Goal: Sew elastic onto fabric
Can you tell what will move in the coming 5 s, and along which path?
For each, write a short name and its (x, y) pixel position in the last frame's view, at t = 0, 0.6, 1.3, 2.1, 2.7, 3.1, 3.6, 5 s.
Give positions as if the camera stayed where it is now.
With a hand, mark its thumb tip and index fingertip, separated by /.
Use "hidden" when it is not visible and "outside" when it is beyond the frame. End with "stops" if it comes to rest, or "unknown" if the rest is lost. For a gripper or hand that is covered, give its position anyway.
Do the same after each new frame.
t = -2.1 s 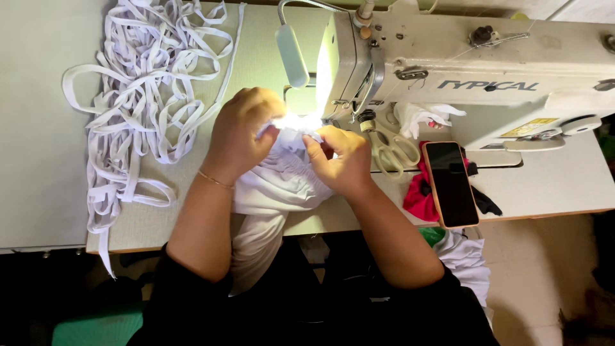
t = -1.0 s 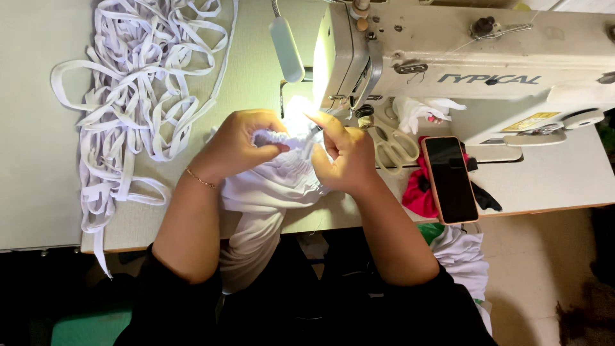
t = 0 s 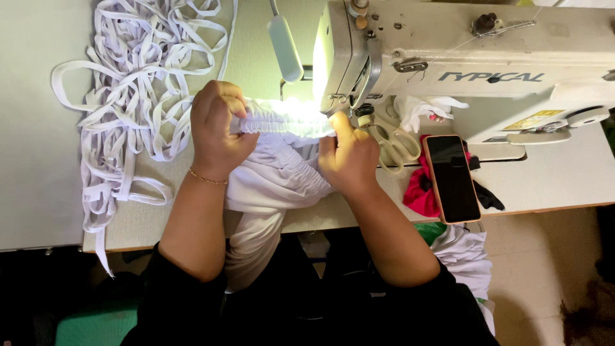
white garment with elastic waistband: (276, 168) (275, 170) (266, 168) (269, 169) (278, 184) (281, 185) stops
left hand: (251, 104)/(237, 122) (242, 110)/(236, 133) (246, 90)/(264, 79) (266, 139)/(270, 95) (291, 151)/(301, 149) (299, 150)/(297, 151) (303, 153)/(299, 155) (300, 155)/(298, 158)
right hand: (324, 129)/(332, 132) (326, 132)/(331, 134) (298, 144)/(307, 123) (311, 162)/(310, 160) (303, 156)/(307, 154) (305, 151)/(310, 148) (310, 148)/(311, 148) (310, 140)/(310, 156)

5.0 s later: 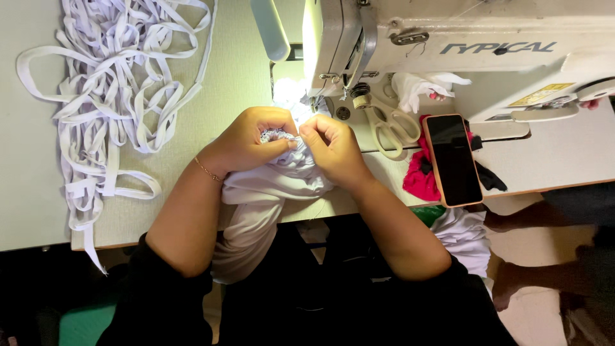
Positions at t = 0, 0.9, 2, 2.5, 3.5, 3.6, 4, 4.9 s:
white garment with elastic waistband: (274, 176) (273, 177) (258, 157) (258, 157) (266, 160) (263, 159) (258, 154) (260, 148)
left hand: (291, 141)/(288, 145) (289, 139)/(285, 142) (216, 75)/(210, 63) (194, 55)/(194, 51) (281, 140)/(275, 111) (276, 139)/(271, 121) (265, 116)/(260, 115) (290, 120)/(288, 92)
right hand: (301, 124)/(301, 142) (302, 128)/(300, 141) (298, 150)/(301, 147) (300, 167)/(304, 145) (307, 146)/(306, 139) (304, 160)/(299, 149) (299, 161)/(294, 150) (303, 150)/(303, 130)

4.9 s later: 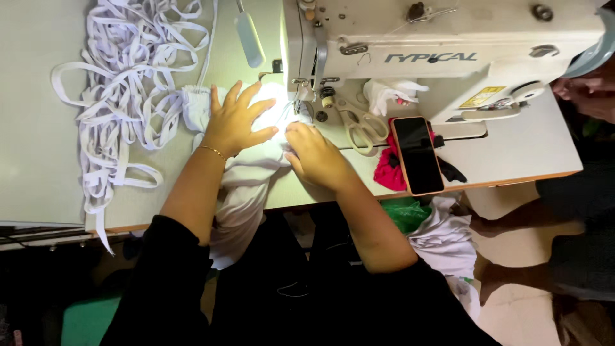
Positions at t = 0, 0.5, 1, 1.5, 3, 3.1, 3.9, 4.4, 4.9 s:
white garment with elastic waistband: (247, 154) (230, 144) (229, 152) stops
left hand: (273, 128)/(271, 104) (283, 126)/(274, 100) (284, 138)/(275, 113) stops
right hand: (286, 154)/(285, 137) (288, 163)/(289, 135) (289, 175)/(290, 148) stops

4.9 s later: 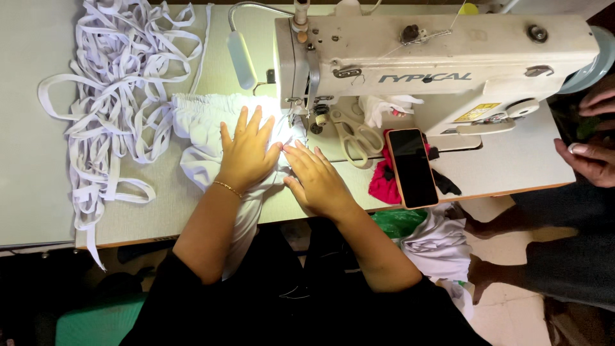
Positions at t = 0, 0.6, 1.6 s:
cream-handled scissors: (354, 134) (354, 134) (351, 152)
right hand: (283, 180)/(285, 155) (327, 153)/(327, 130) (364, 149)/(338, 140)

